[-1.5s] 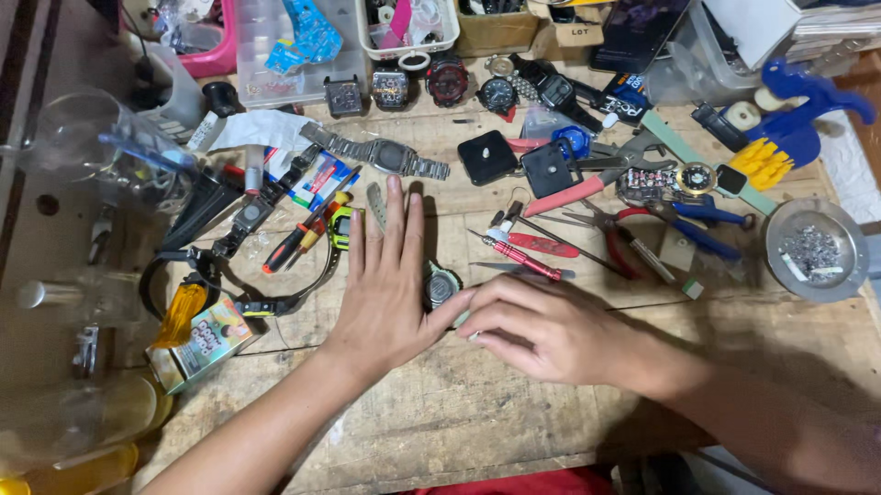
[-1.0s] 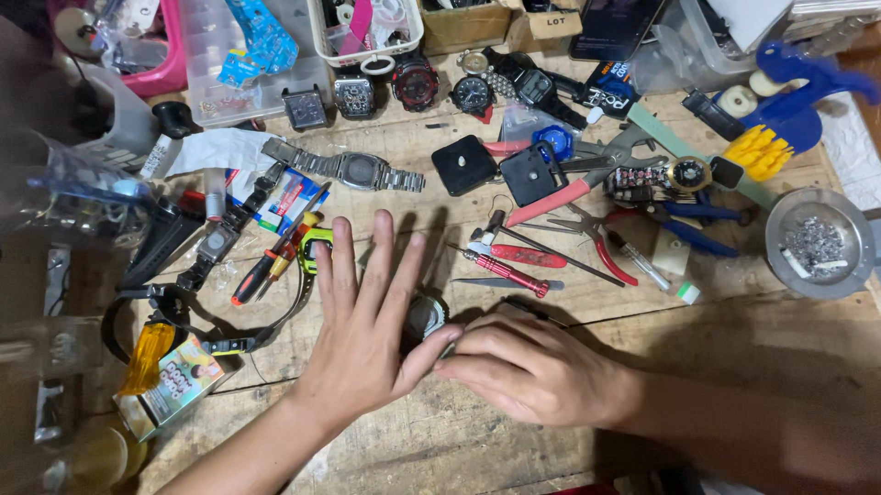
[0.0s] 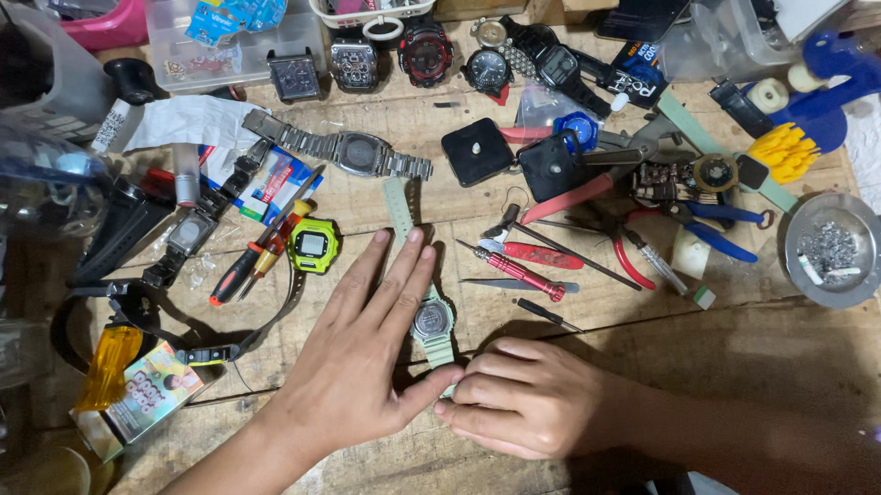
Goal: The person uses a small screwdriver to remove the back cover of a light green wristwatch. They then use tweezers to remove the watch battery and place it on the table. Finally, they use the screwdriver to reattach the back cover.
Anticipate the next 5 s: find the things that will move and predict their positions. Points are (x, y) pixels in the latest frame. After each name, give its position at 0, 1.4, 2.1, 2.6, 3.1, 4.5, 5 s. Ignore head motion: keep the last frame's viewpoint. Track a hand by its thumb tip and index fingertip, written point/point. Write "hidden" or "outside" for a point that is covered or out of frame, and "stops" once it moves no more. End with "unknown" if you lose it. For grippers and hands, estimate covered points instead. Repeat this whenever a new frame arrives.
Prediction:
small black screwdriver: (545, 313) hidden hidden hidden hidden (553, 316) (474, 307)
metal tweezers: (515, 285) (521, 284) (494, 291) (491, 290) (506, 287) (496, 274) (496, 274)
left hand: (461, 373)/(432, 252) (461, 365)/(419, 244) (460, 364)/(422, 244) (460, 363)/(416, 243) (458, 366)/(414, 245) (472, 371)/(428, 253) (470, 383)/(420, 320)
right hand: (455, 415)/(442, 403) (508, 291)/(510, 279) (489, 307)/(486, 292) (488, 304)/(485, 295) (501, 287)/(500, 275) (523, 329)/(535, 306) (492, 305)/(486, 297)

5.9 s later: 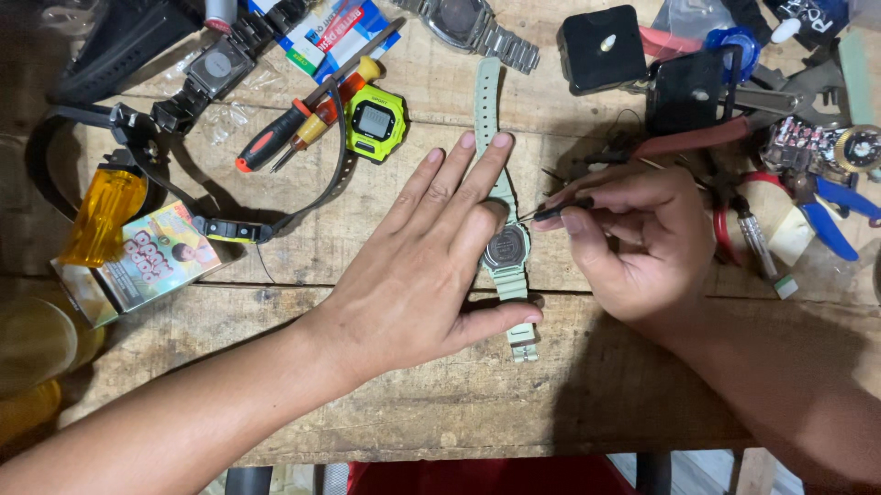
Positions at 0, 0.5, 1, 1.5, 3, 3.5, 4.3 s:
small black screwdriver: (556, 212) (546, 237) (548, 224) (535, 221) (538, 218) hidden hidden
left hand: (545, 321)/(485, 248) (540, 318)/(485, 244) (548, 320)/(514, 225) (547, 315)/(517, 219) (548, 319)/(515, 219) (548, 319)/(513, 219) (547, 317)/(514, 227)
right hand: (571, 212)/(600, 200) (550, 242)/(579, 221) (544, 227)/(562, 199) (524, 241)/(546, 214) (552, 226)/(551, 214) (547, 228)/(545, 206) (529, 245)/(539, 229)

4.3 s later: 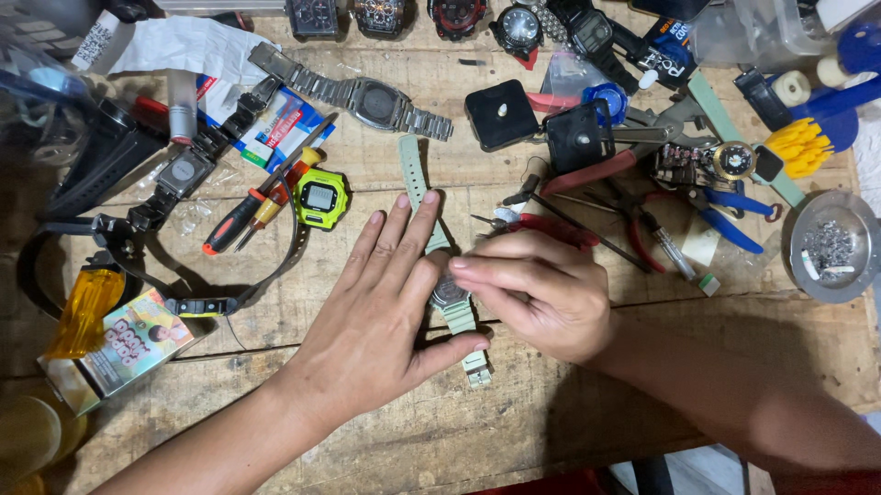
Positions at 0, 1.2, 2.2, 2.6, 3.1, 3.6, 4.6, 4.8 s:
small black screwdriver: hidden hidden (459, 268) (488, 268) (476, 295) (478, 298) (470, 305) (472, 304)
left hand: (487, 344)/(450, 269) (489, 347)/(449, 256) (482, 347)/(450, 239) (481, 348)/(445, 219) stops
right hand: (460, 283)/(460, 269) (472, 270)/(463, 249) (477, 263)/(469, 251) (495, 262)/(501, 248) (485, 295)/(492, 278) (490, 302)/(491, 286) (482, 305)/(476, 290) (469, 330)/(474, 305)

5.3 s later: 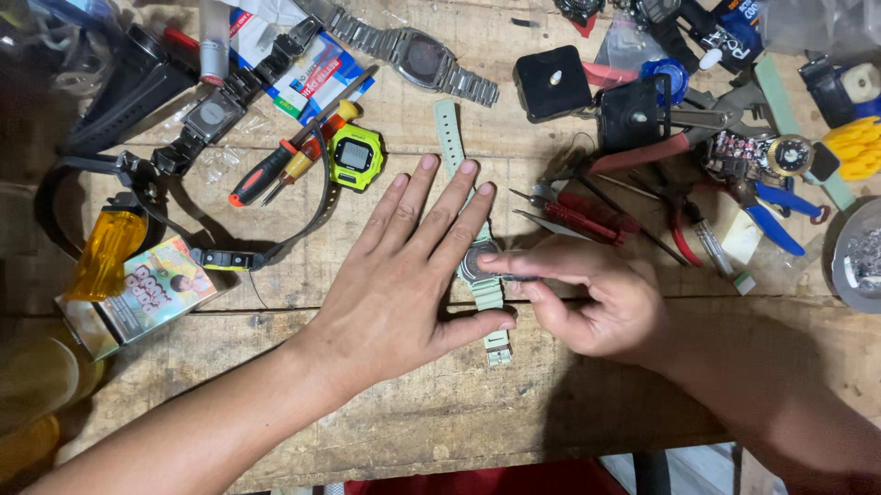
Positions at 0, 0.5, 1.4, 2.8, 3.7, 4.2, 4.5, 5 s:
small black screwdriver: (516, 278) hidden hidden (516, 275) (508, 276) (508, 279) (499, 280) hidden
right hand: (520, 286)/(504, 244) (506, 284)/(495, 275) (501, 308)/(502, 300) (501, 283)/(517, 261) (511, 282)/(520, 266) (493, 293)/(510, 263) (485, 293)/(503, 266) (478, 303)/(497, 276)

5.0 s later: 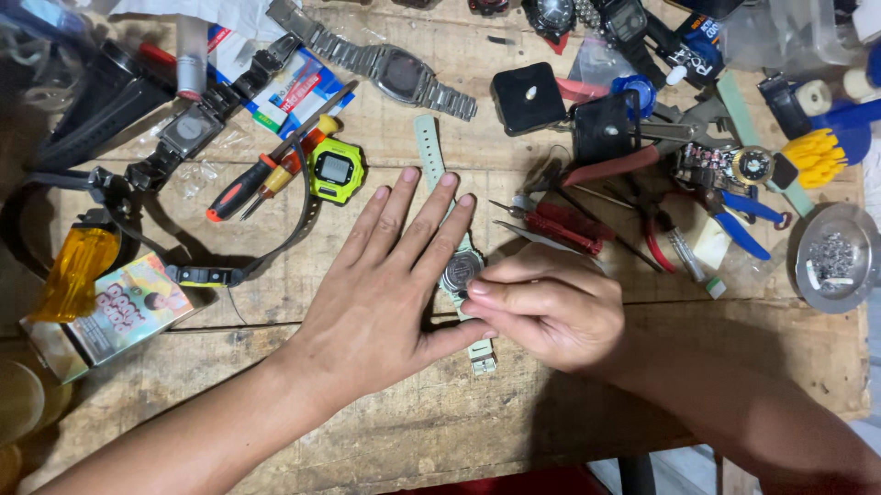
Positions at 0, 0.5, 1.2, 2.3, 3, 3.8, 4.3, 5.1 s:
right hand: (460, 314)/(478, 288) (468, 313)/(460, 301) (468, 330)/(467, 317) (464, 330)/(468, 312) (463, 323)/(465, 309) (477, 315)/(469, 306) (470, 319)/(467, 307) (470, 310)/(470, 299)

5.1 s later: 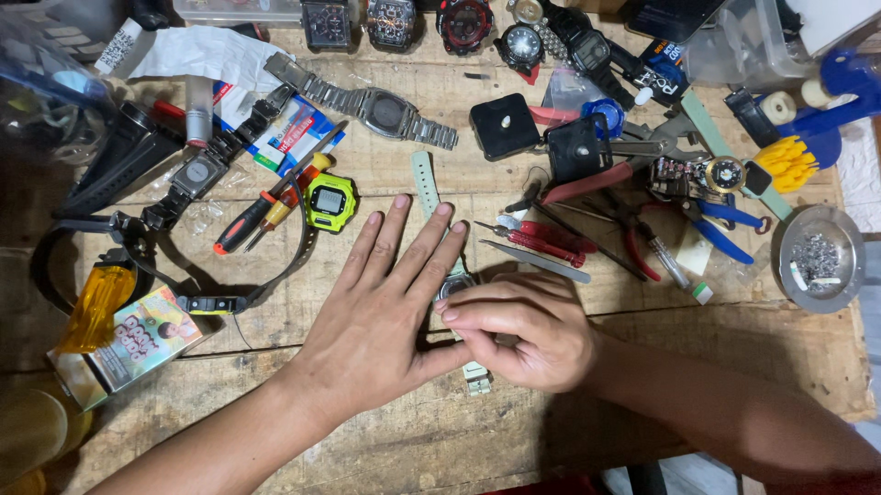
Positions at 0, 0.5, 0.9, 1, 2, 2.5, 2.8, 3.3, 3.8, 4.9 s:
small black screwdriver: hidden (447, 289) (463, 280) (460, 275) (461, 278) (456, 283) hidden hidden hidden hidden
right hand: (455, 323)/(452, 313) (455, 317)/(449, 295) (462, 287)/(466, 268) (463, 280)/(467, 260) (455, 283)/(463, 266) (451, 295)/(457, 267) (450, 299)/(449, 279) (448, 303)/(453, 277) (444, 308)/(443, 277) (449, 302)/(450, 291)

